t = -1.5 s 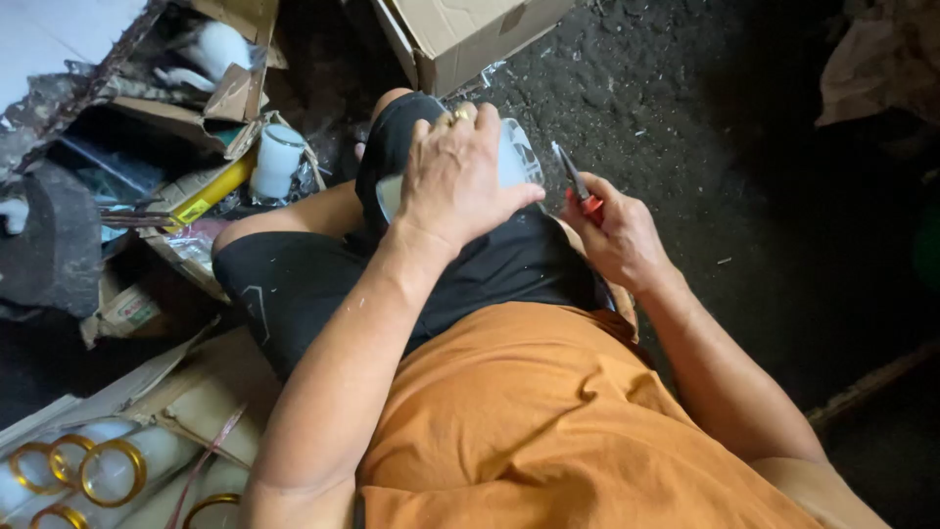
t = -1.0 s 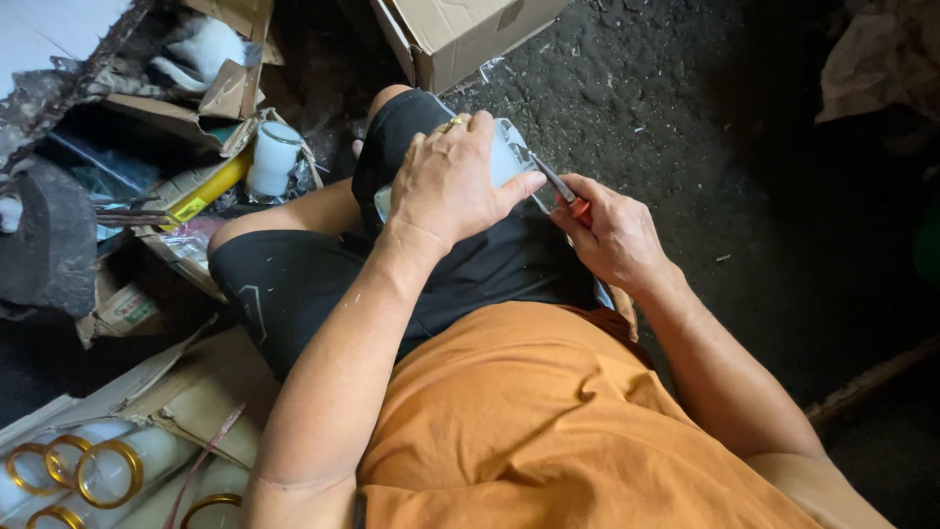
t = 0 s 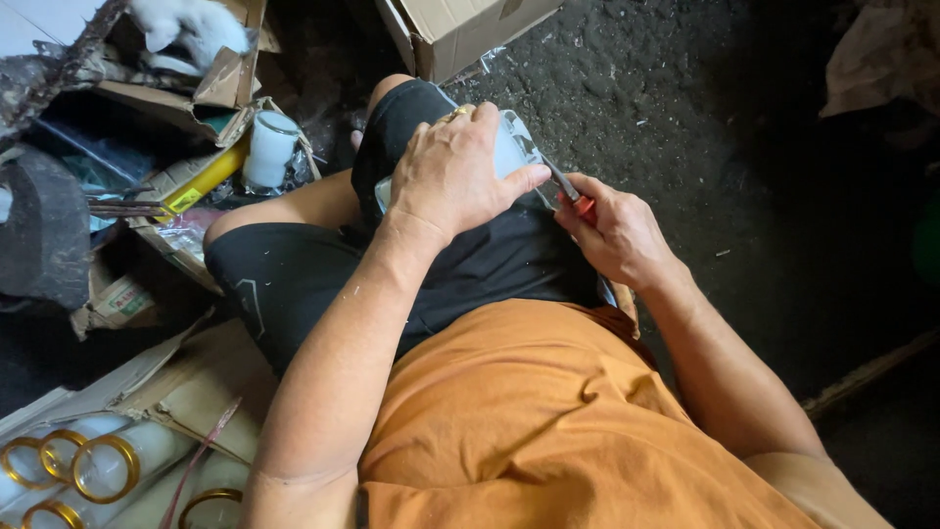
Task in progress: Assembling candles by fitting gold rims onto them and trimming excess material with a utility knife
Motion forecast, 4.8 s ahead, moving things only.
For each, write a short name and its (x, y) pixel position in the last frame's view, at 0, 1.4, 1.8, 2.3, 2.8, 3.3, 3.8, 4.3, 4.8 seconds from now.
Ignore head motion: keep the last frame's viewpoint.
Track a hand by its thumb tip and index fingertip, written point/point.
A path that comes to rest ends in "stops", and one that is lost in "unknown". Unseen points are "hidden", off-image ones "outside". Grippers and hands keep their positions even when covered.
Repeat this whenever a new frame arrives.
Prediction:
red-handled scissors: (573, 194) (572, 193) (575, 193) (578, 192) (581, 197) (581, 194) (581, 197) (595, 187) (570, 195)
left hand: (546, 170)/(491, 137) (544, 172)/(494, 133) (550, 173)/(495, 136) (550, 173)/(496, 137) (551, 181)/(497, 128) (554, 182)/(496, 124) (553, 186)/(499, 120) (528, 194)/(492, 116) (538, 171)/(492, 124)
right hand: (557, 217)/(561, 183) (563, 211)/(568, 188) (564, 216)/(566, 191) (564, 214)/(562, 193) (560, 223)/(566, 198) (562, 220)/(567, 191) (559, 224)/(563, 209) (579, 211)/(580, 201) (556, 222)/(560, 182)

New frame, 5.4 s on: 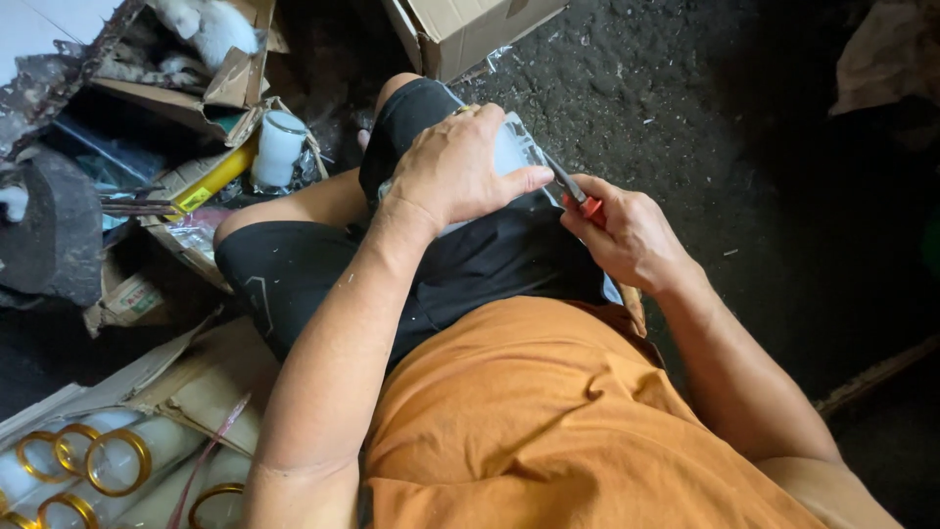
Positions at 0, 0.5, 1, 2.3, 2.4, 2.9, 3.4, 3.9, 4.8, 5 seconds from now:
white candle in glass jar: (496, 156) (494, 157) (494, 160) (466, 186) (466, 178) (486, 168) (501, 164) (505, 163) (447, 152) (440, 147)
red-handled scissors: (579, 195) (577, 196) (578, 199) (583, 171) (585, 158) (571, 197) (583, 192) (598, 189) (595, 177) (594, 179)
left hand: (547, 175)/(501, 135) (548, 177)/(498, 136) (553, 180)/(503, 141) (536, 191)/(501, 142) (535, 188)/(501, 145) (553, 183)/(529, 159) (560, 174)/(511, 139) (556, 186)/(511, 134) (483, 185)/(450, 74) (477, 177)/(440, 69)
right hand: (563, 223)/(566, 188) (561, 221)/(568, 196) (563, 223)/(572, 213) (583, 136)/(595, 130) (576, 124)/(588, 114) (579, 196)/(588, 187) (566, 217)/(571, 186) (571, 211)/(577, 211) (571, 206)/(580, 176) (567, 205)/(574, 175)

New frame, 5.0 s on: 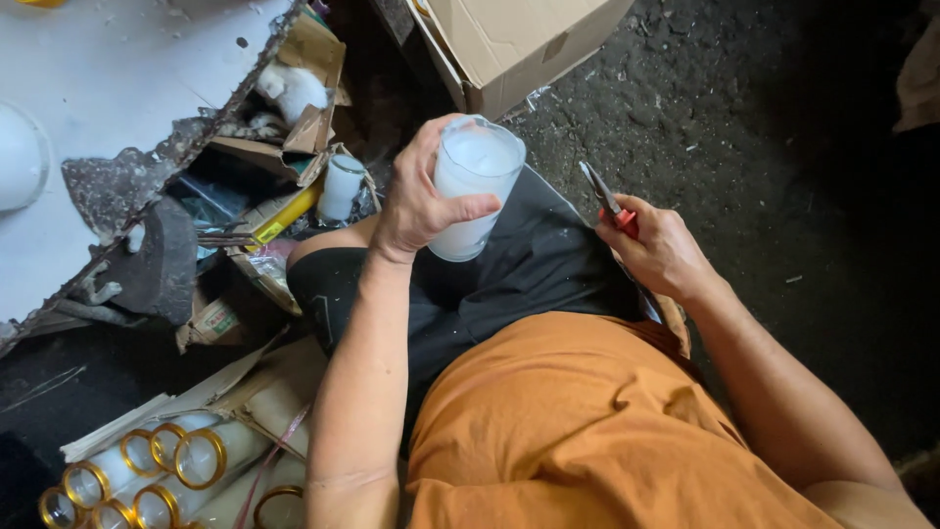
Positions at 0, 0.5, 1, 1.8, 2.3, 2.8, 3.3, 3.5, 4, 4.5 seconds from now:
white candle in glass jar: (472, 185) (471, 183) (556, 196) (51, 242) outside outside outside outside outside outside
red-handled scissors: (614, 209) (612, 209) (651, 218) (192, 91) (164, 29) stops
left hand: (505, 210)/(471, 120) (510, 202)/(475, 116) (611, 232)/(608, 190) (46, 317)/outside outside outside outside outside outside outside
right hand: (597, 234)/(603, 206) (596, 234)/(601, 207) (650, 203)/(628, 235) (195, 141)/(109, 76) outside outside outside outside outside outside

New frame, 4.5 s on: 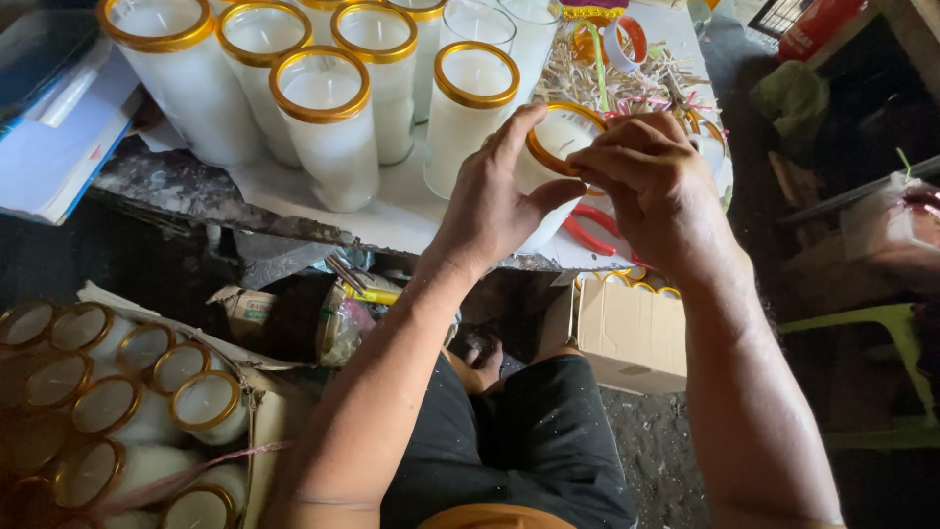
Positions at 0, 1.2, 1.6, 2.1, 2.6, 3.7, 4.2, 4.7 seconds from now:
strip of clear tape: hidden hidden hidden hidden hidden (685, 346) (629, 237) (642, 214)
left hand: (578, 188)/(543, 107) (597, 202)/(553, 93) (593, 195)/(555, 104) (588, 182)/(559, 98) (671, 312)/(674, 300) (673, 250)/(683, 259) (509, 179)/(508, 176) (518, 138)/(508, 130)
right hand: (580, 167)/(566, 159) (613, 174)/(618, 131) (599, 185)/(614, 131) (587, 179)/(613, 127) (716, 217)/(728, 199) (673, 445)/(697, 423) (708, 259)/(720, 246) (695, 242)/(706, 229)

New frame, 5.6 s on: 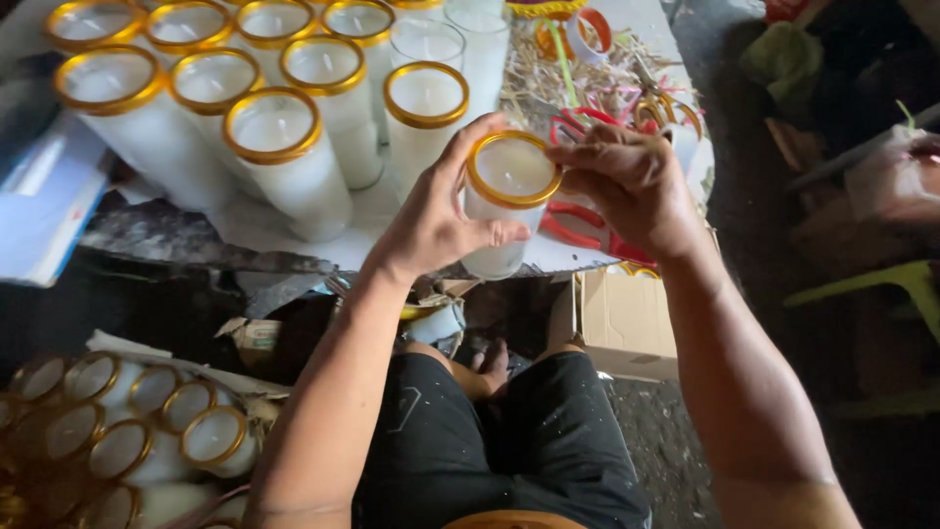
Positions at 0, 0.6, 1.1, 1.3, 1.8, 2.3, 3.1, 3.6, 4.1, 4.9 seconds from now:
strip of clear tape: (551, 165) (561, 246) hidden hidden hidden hidden hidden hidden hidden hidden
strip of clear tape: hidden hidden hidden hidden hidden hidden hidden hidden (691, 337) (588, 273)
left hand: (524, 233)/(502, 120) (539, 223)/(478, 126) (526, 237)/(499, 129) (517, 247)/(498, 99) (546, 222)/(508, 125) (536, 243)/(511, 113) (532, 225)/(476, 111) (675, 302)/(651, 331) (654, 222)/(687, 257) (499, 233)/(497, 231)
right hand: (559, 178)/(548, 154) (577, 264)/(596, 267) (549, 188)/(573, 154) (560, 201)/(545, 136) (565, 156)/(543, 134) (575, 149)/(565, 150) (590, 176)/(570, 139) (674, 202)/(691, 174) (682, 455)/(745, 444) (676, 310)/(693, 298)

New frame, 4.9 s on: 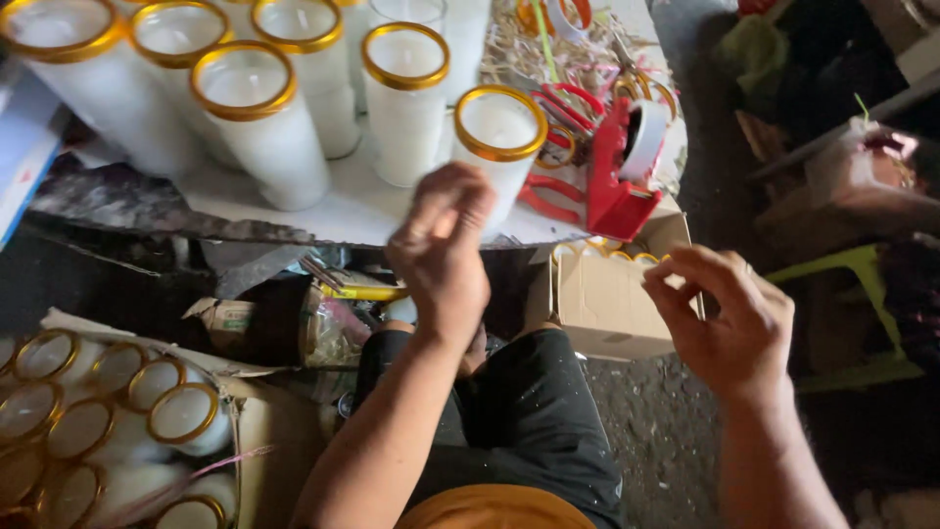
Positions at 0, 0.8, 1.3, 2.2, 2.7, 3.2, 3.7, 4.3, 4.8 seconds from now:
white candle in glass jar: (492, 159) (492, 159) (499, 158) (478, 164) (472, 168) (463, 185) (422, 182) (360, 155) (380, 119)
gold rim: (499, 122) (499, 122) (508, 127) (483, 133) (477, 131) (471, 145) (424, 140) (355, 111) (378, 76)
strip of clear tape: (570, 235) (551, 199) (553, 234) (525, 203) hidden hidden hidden hidden hidden
white candle in glass jar: (407, 10) (407, 10) (407, 10) (407, 10) (407, 10) (407, 10) (407, 10) (414, 7) (525, 24)
left hand: (484, 192)/(482, 190) (443, 109)/(424, 96) (546, 176)/(472, 100) (515, 191)/(449, 88) (499, 199)/(459, 84) (481, 232)/(426, 135) (440, 220)/(394, 154) (378, 196)/(311, 138) (406, 163)/(335, 119)
right hand: (652, 274)/(669, 261) (612, 235)/(622, 216) (574, 273)/(594, 281) (532, 219)/(532, 215) (519, 147)/(547, 116) (535, 108)/(519, 99) (508, 139)/(484, 127) (445, 47)/(423, 37) (562, 51)/(544, 27)

